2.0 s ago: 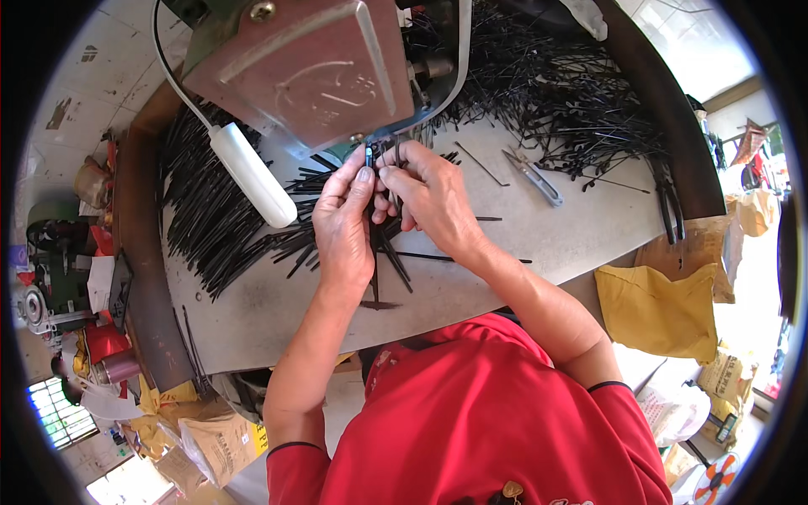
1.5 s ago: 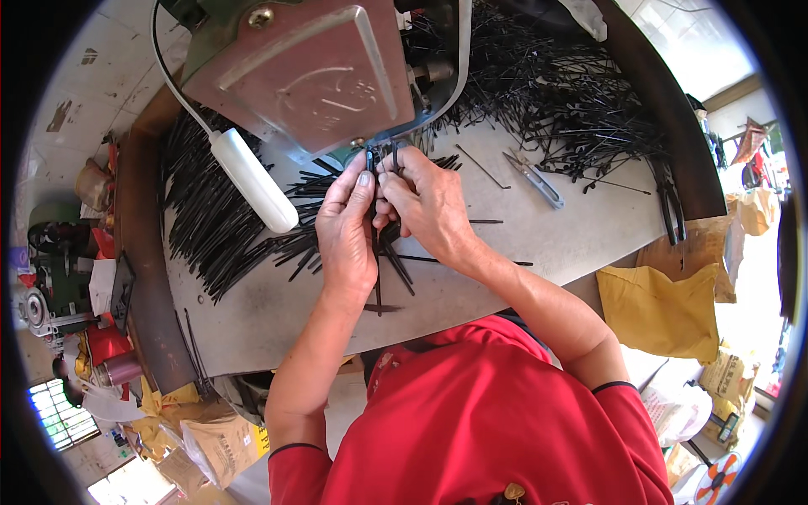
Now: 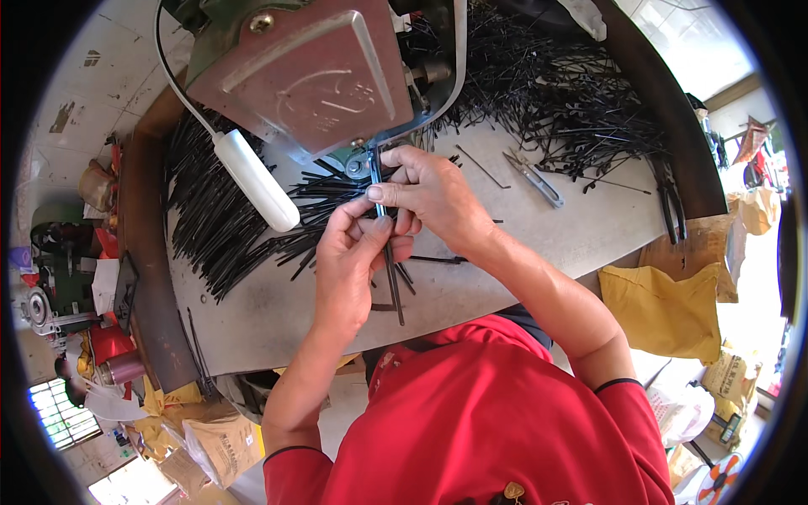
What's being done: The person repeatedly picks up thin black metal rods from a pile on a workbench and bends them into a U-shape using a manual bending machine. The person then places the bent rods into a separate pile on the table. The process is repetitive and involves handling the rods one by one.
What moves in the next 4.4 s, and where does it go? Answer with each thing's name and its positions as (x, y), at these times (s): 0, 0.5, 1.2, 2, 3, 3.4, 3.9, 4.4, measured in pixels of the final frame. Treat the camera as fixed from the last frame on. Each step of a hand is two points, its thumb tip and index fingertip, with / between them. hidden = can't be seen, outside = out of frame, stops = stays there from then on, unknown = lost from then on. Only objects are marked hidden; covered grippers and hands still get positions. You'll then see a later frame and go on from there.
black folding umbrella rib: (386, 240) (370, 216) (395, 215) (319, 177) (328, 173) (328, 166) (315, 164) (311, 245)
short black metal strut: (408, 188) (411, 191) (419, 187) (423, 147) (424, 140) (425, 139) (410, 129) hidden
thin black wire rib with tip: hidden hidden hidden hidden hidden hidden (620, 187) (603, 183)
left hand: (384, 215)/(381, 201) (362, 229)/(367, 211) (392, 237)/(390, 215) (333, 172)/(325, 167) (333, 170)/(326, 166) (334, 164)/(329, 158) (314, 166)/(310, 158) (276, 178)/(290, 166)
right hand: (375, 192)/(384, 178) (387, 215)/(379, 195) (412, 208)/(409, 194) (444, 138)/(426, 142) (444, 134)/(429, 137) (443, 129)/(428, 137) (433, 113)/(425, 123) (606, 199)/(598, 185)

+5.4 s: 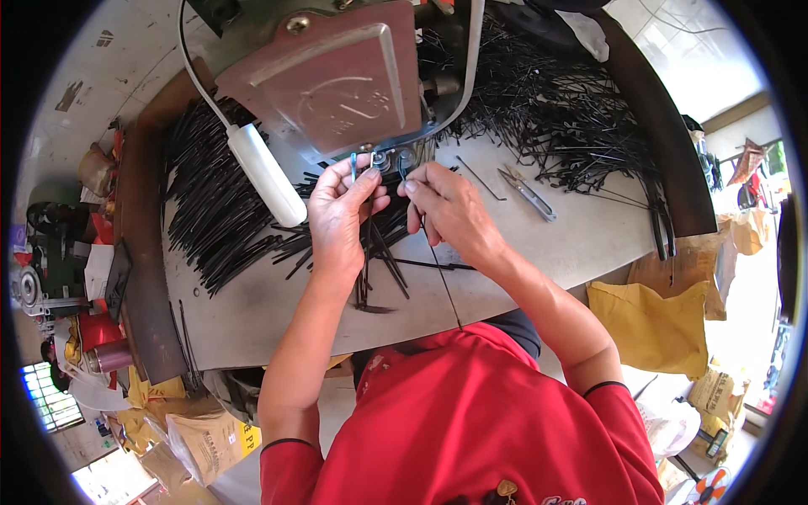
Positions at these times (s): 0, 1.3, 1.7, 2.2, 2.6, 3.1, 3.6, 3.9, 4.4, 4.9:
black folding umbrella rib: (365, 234) (366, 236) (361, 240) (393, 248) (405, 235) (403, 232) (401, 235) (401, 238) (275, 313) hidden
thin black wire rib with tip: (432, 249) (425, 237) (447, 229) (439, 242) (442, 231) (428, 233) (436, 229) (432, 234) hidden hidden
left hand: (372, 170)/(367, 161) (372, 169)/(369, 158) (371, 167)/(369, 164) (388, 185)/(373, 189) (384, 172)/(367, 175) (379, 170)/(363, 174) (384, 172)/(369, 174) (381, 169)/(362, 174) (269, 249)/(255, 243) (380, 249)/(388, 235)
right hand: (410, 186)/(412, 196) (393, 164)/(385, 178) (389, 159)/(392, 173) (409, 188)/(398, 191) (403, 175)/(395, 185) (401, 176)/(388, 180) (401, 174)/(390, 182) (401, 175)/(389, 181) (417, 214)/(412, 212) (503, 180)/(509, 180)

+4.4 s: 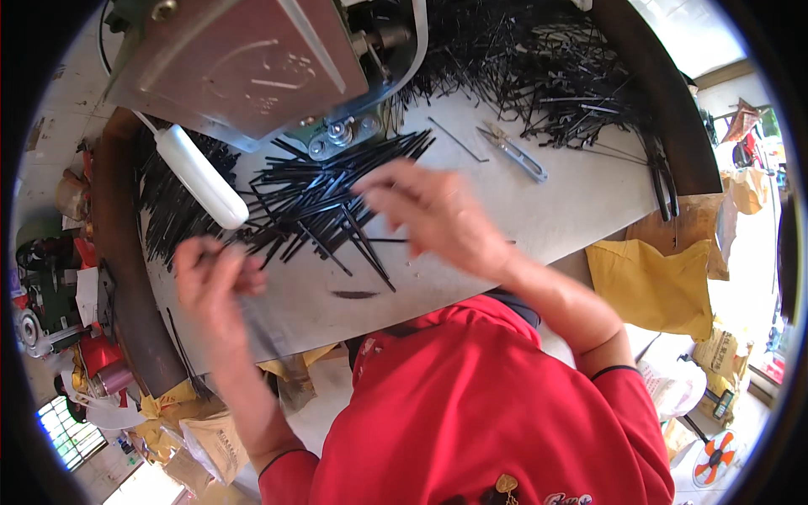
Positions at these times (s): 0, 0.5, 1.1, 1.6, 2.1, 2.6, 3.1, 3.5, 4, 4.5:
black channel rod: hidden hidden (337, 211) (327, 164) (325, 166) (328, 166) (325, 165) (324, 164) (325, 164) (331, 170)
left hand: (233, 250)/(219, 245) (349, 232)/(355, 216) (336, 193)/(333, 179) (324, 155)/(325, 138) (319, 152)/(327, 136) (322, 153)/(330, 137) (320, 153)/(328, 136) (317, 153)/(324, 136) (321, 155)/(328, 135) (326, 161)/(332, 143)
right hand: (382, 189)/(379, 187) (481, 139)/(488, 139) (424, 175)/(416, 165) (383, 169)/(370, 147) (369, 164)/(360, 141) (379, 167)/(368, 141) (377, 168)/(363, 141) (375, 167)/(359, 140) (376, 165)/(359, 139) (387, 179)/(370, 149)

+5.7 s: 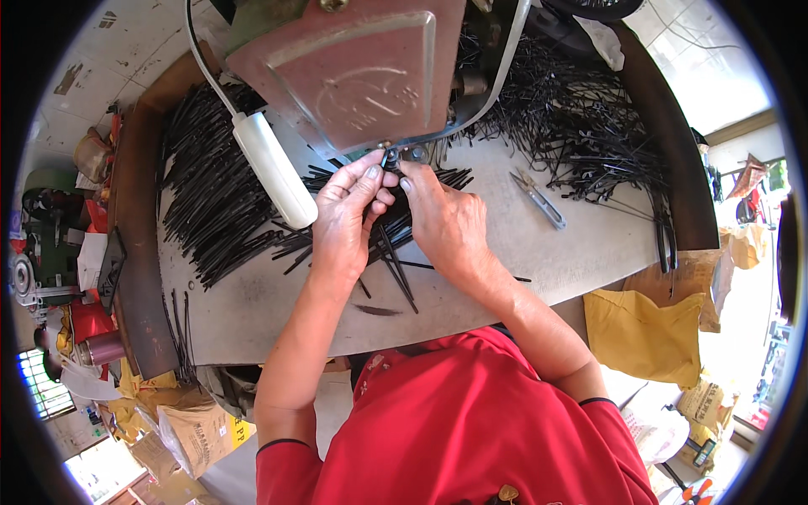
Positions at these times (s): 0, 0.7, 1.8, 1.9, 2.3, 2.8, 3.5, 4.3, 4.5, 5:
thin hooked wire: hidden hidden hidden (450, 209) (494, 228) (459, 210) (487, 196) hidden hidden hidden
short black metal rod: hidden hidden hidden hidden (483, 234) (443, 224) (477, 204) (501, 201) stops
black channel rod: (376, 184) (373, 181) (399, 205) (401, 222) hidden hidden hidden hidden hidden hidden
black channel rod: (414, 264) (414, 264) (414, 264) (414, 264) (414, 264) (414, 264) (433, 265) (367, 192) (375, 183) (375, 181)
left hand: (376, 171)/(382, 156) (375, 174)/(378, 158) (391, 205)/(395, 197) (406, 224)/(406, 212) (257, 226)/(250, 210) (412, 238)/(411, 220) (424, 252)/(422, 235) (369, 181)/(368, 161) (377, 175)/(378, 156) (376, 172)/(380, 156)
right hand: (417, 193)/(412, 169) (414, 189)/(414, 173) (443, 212)/(436, 186) (451, 218)/(444, 200) (482, 228)/(481, 223) (463, 212)/(467, 210) (512, 198)/(512, 192) (456, 209)/(456, 199) (421, 195)/(422, 180) (425, 194)/(420, 172)

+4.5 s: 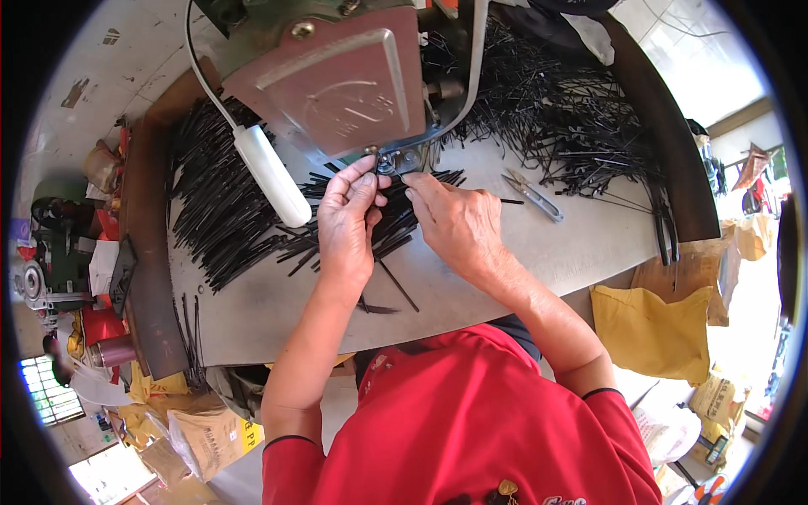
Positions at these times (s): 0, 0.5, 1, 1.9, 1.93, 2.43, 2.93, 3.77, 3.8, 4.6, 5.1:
black channel rod: (371, 187) (372, 185) (372, 188) (357, 180) (357, 181) (403, 204) hidden hidden hidden hidden hidden
left hand: (372, 179)/(373, 161) (372, 176)/(375, 161) (374, 179)/(376, 162) (369, 174)/(373, 164) (367, 173)/(370, 164) (397, 207)/(400, 201) (268, 247)/(267, 241) (375, 179)/(374, 163) (375, 179)/(374, 163) (375, 178)/(377, 165) (376, 186)/(373, 181)
right hand: (415, 196)/(416, 183) (419, 196)/(413, 174) (416, 195)/(411, 175) (410, 189)/(410, 179) (410, 187)/(409, 176) (441, 208)/(435, 192) (448, 270)/(422, 244) (403, 175)/(394, 177) (403, 175)/(394, 177) (395, 178)/(391, 181) (398, 170)/(402, 180)

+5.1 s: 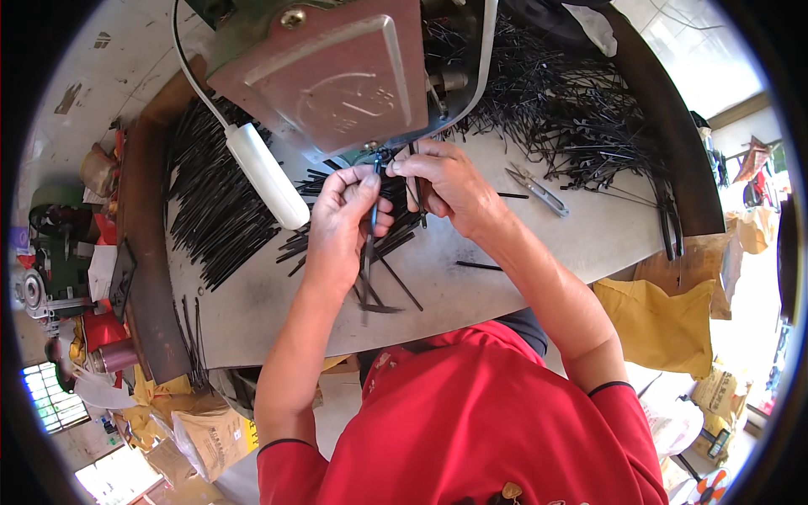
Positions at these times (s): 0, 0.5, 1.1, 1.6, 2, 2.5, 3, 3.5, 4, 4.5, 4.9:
black folding umbrella rib: (370, 240) (389, 212) (331, 175) (341, 170) (341, 172) (327, 160) (355, 269) (373, 233) (374, 235) (368, 234) (396, 242)
short black metal strut: (418, 187) (425, 170) (433, 151) (437, 151) (436, 152) (420, 136) hidden hidden hidden hidden hidden
thin black wire rib with tip: hidden hidden hidden hidden hidden hidden (529, 145) (435, 240) (434, 241) (445, 237) (444, 244)
left hand: (376, 182)/(373, 177) (392, 236)/(378, 194) (341, 170)/(329, 167) (344, 169)/(336, 168) (345, 168)/(335, 166) (318, 165)/(314, 154) (337, 171)/(344, 169) (378, 165)/(376, 159) (379, 165)/(377, 157) (380, 161)/(377, 158) (390, 185)/(378, 188)
right hand: (400, 166)/(403, 175) (400, 193)/(408, 188) (445, 144)/(432, 142) (446, 145)/(433, 140) (445, 141)/(429, 140) (448, 132)/(438, 135) (547, 167)/(540, 143) (403, 165)/(403, 175) (401, 162)/(394, 167) (396, 158)/(390, 169) (414, 184)/(404, 189)

